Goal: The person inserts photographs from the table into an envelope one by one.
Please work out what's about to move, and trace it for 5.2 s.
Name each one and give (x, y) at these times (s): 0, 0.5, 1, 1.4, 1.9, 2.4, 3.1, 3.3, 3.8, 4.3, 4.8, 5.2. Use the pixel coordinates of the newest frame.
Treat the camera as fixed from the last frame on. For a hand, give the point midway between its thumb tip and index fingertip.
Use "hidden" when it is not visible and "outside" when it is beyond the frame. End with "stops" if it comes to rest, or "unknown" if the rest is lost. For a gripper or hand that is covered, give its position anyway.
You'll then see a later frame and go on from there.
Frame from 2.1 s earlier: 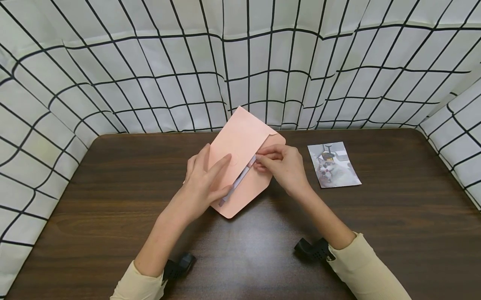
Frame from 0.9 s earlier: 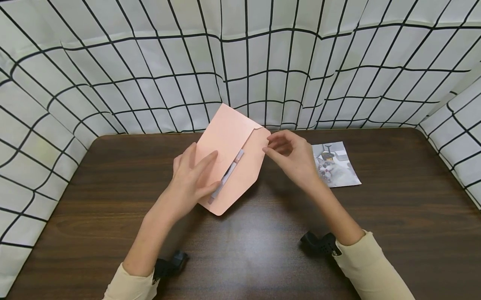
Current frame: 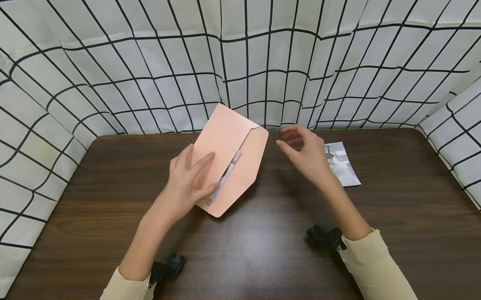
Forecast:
right hand: (271, 137) (279, 136) (289, 132) (296, 131) (301, 130) (308, 131) (314, 133) (316, 134) (320, 136) (325, 137) (329, 142) (331, 143)

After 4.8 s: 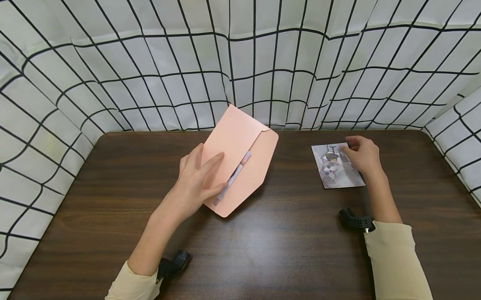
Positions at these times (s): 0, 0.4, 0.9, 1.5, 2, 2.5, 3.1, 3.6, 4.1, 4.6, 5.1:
cat photograph: (338, 166) (338, 165) (336, 168) (336, 168) (334, 167) (330, 167) (325, 165) (323, 164) (321, 163) (318, 161) (314, 160)
right hand: (334, 142) (336, 144) (335, 146) (336, 146) (337, 142) (334, 143) (332, 141) (331, 140) (329, 139) (328, 137) (326, 135)

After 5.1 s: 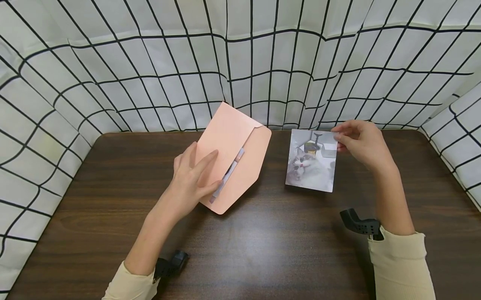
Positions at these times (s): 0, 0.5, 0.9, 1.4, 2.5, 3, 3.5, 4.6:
cat photograph: (311, 160) (306, 161) (300, 163) (288, 165) (269, 180) (262, 183) (256, 179) (244, 178)
right hand: (323, 135) (319, 134) (312, 136) (301, 140) (280, 153) (274, 157) (271, 155) (258, 159)

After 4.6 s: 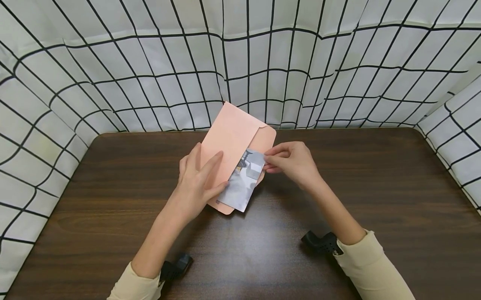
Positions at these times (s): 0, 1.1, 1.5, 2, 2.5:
pink envelope: (234, 157) (238, 158) (240, 160) (243, 161) (247, 167)
left hand: (215, 169) (218, 171) (220, 172) (222, 174) (227, 178)

